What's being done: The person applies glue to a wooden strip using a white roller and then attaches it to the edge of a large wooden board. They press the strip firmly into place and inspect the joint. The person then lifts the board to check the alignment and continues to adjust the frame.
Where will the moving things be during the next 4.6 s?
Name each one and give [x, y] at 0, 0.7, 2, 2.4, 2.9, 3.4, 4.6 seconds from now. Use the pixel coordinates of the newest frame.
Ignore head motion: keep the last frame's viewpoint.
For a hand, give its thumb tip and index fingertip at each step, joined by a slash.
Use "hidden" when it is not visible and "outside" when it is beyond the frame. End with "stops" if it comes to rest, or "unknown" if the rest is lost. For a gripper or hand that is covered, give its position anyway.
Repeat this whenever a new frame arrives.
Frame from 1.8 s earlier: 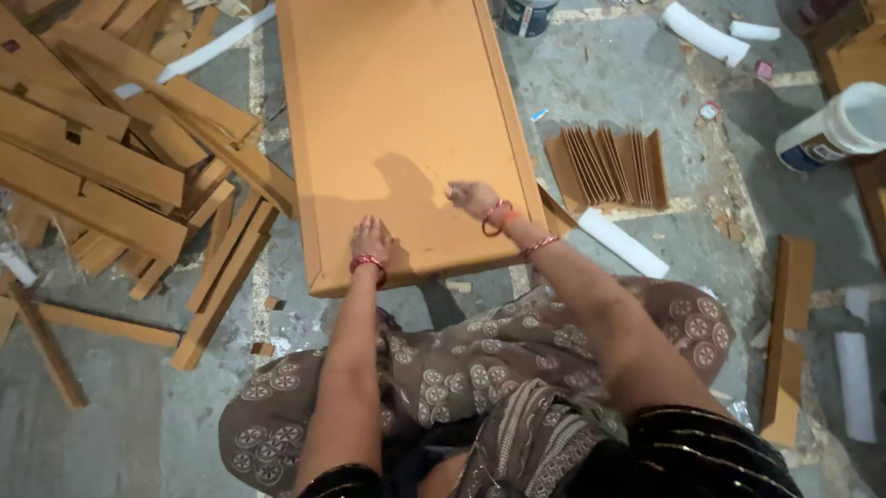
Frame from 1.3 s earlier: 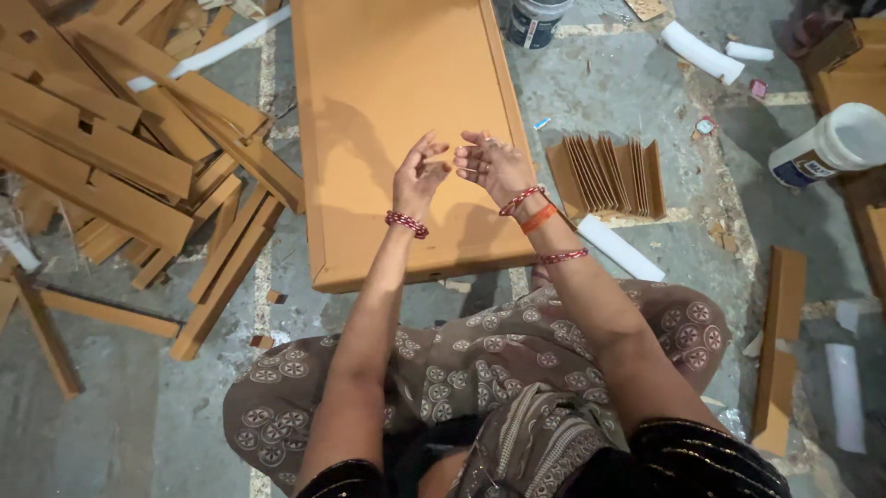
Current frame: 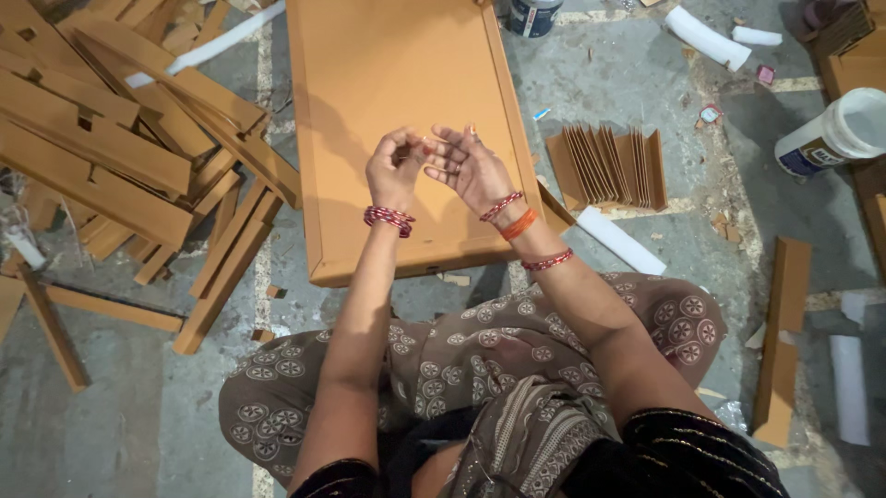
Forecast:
left hand: [418, 144]/[414, 129] [408, 140]/[410, 133] [397, 142]/[402, 113] [450, 174]/[461, 160] [467, 176]/[479, 161] [430, 158]/[430, 133] [481, 176]/[464, 148]
right hand: [473, 128]/[437, 131] [466, 136]/[434, 139] [398, 224]/[404, 166] [444, 152]/[452, 123] [470, 137]/[455, 130] [430, 168]/[441, 133] [469, 161]/[454, 142]

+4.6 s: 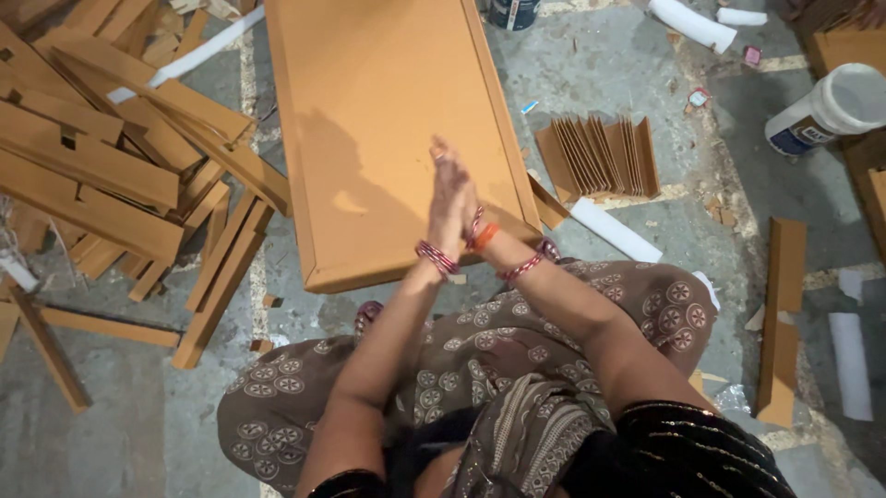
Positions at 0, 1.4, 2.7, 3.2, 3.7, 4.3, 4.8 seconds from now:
left hand: [464, 181]/[447, 153] [418, 189]/[414, 159] [401, 158]/[401, 147] [413, 162]/[416, 163] [424, 170]/[421, 169] [429, 163]/[430, 163] [443, 168]/[442, 164]
right hand: [454, 165]/[438, 146] [419, 176]/[435, 141] [420, 166]/[471, 90] [415, 170]/[458, 97] [415, 175]/[456, 98] [415, 191]/[440, 97] [421, 178]/[439, 103]

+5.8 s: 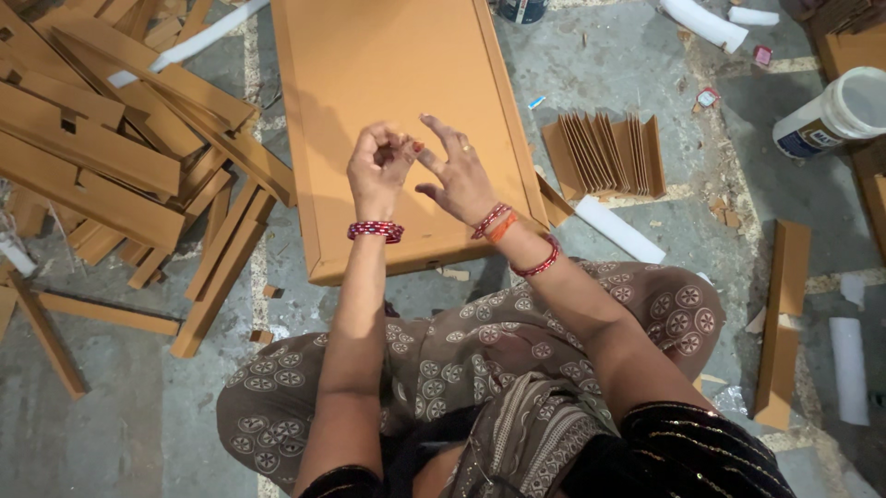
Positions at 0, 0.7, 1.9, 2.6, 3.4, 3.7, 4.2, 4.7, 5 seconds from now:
left hand: [412, 142]/[397, 133] [400, 140]/[406, 123] [413, 144]/[416, 132] [416, 150]/[419, 140] [394, 146]/[398, 138] [431, 165]/[436, 146] [472, 174]/[478, 160] [465, 175]/[481, 160] [412, 160]/[420, 142]
right hand: [418, 190]/[409, 143] [495, 107]/[458, 122] [460, 124]/[458, 89] [486, 107]/[467, 87] [408, 177]/[406, 138] [432, 161]/[441, 128] [491, 114]/[461, 114] [475, 133]/[463, 112] [427, 184]/[426, 144]

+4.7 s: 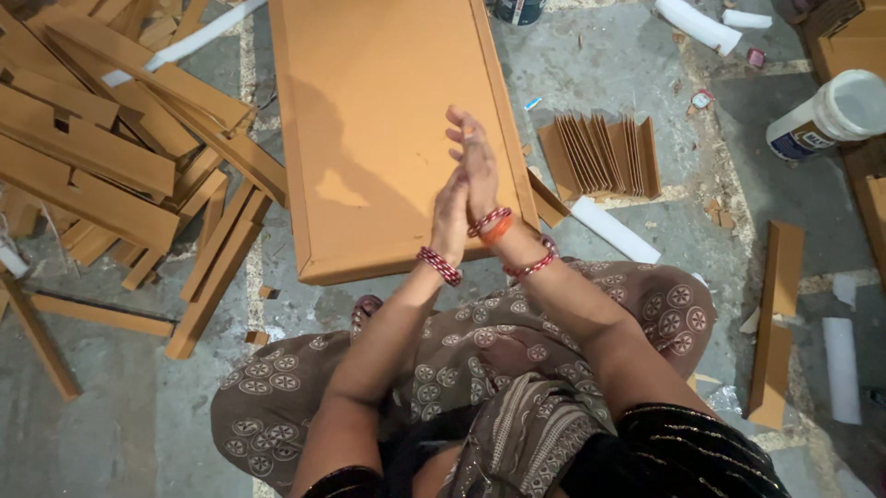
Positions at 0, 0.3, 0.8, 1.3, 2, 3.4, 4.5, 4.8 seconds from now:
left hand: [460, 177]/[476, 162] [406, 162]/[415, 144] [457, 185]/[463, 165] [436, 168]/[430, 139] [451, 168]/[401, 133] [411, 156]/[399, 134] [437, 188]/[436, 177] [376, 182]/[379, 176]
right hand: [469, 135]/[457, 114] [421, 186]/[420, 146] [455, 137]/[453, 114] [434, 170]/[432, 139] [482, 124]/[432, 116] [437, 161]/[409, 152] [428, 197]/[415, 189] [400, 212]/[389, 215]

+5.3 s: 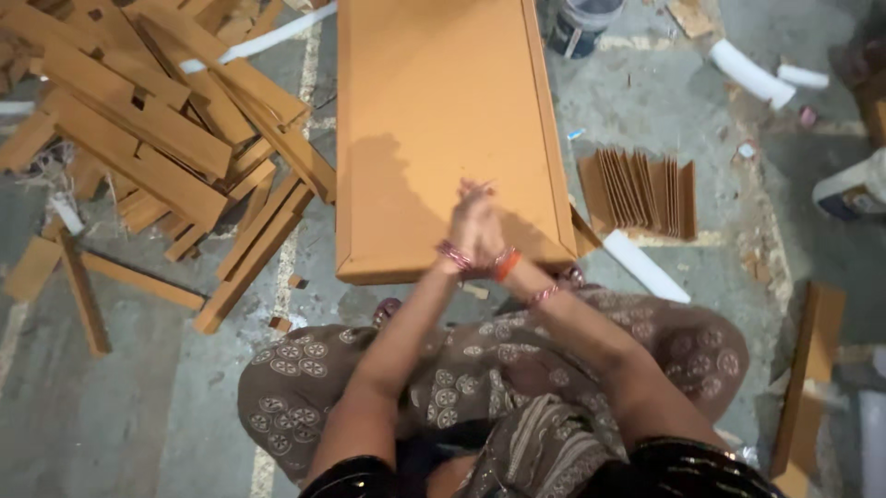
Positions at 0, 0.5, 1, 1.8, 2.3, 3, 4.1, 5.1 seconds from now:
large brown board with edge strips: [447, 118] [447, 118] [448, 70] [448, 69] [450, 104] [450, 84] [448, 87] [444, 100]
left hand: [485, 192]/[489, 177] [511, 218]/[509, 217] [337, 183]/[336, 201] [346, 173]/[346, 196] [350, 150]/[345, 184] [363, 91]/[345, 116] [354, 131]/[344, 158] [344, 208]/[337, 229]
right hand: [479, 201]/[465, 196] [507, 176]/[516, 168] [558, 176]/[568, 185] [557, 165]/[563, 183] [550, 135]/[556, 157] [548, 86]/[555, 110] [549, 125]/[550, 138] [558, 182]/[559, 203]

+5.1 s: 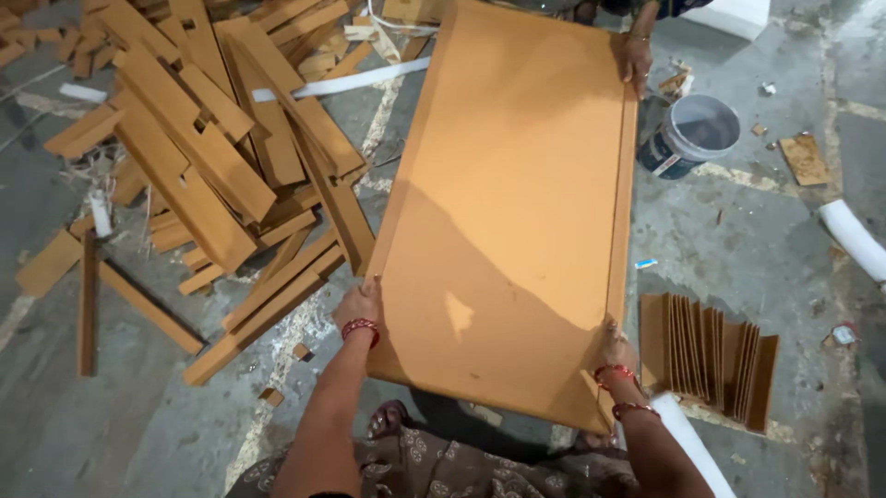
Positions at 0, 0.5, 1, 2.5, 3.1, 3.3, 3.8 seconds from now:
left hand: [377, 277]/[365, 294] [398, 212]/[384, 230] [404, 172]/[387, 196] [351, 279]/[357, 301] [337, 308]/[345, 330] [342, 304]/[352, 326] [375, 271]/[362, 292]
right hand: [612, 313]/[607, 332] [606, 251]/[611, 271] [614, 213]/[616, 240] [613, 325]/[606, 353] [620, 364]/[614, 386] [619, 359]/[612, 379] [607, 327]/[616, 336]

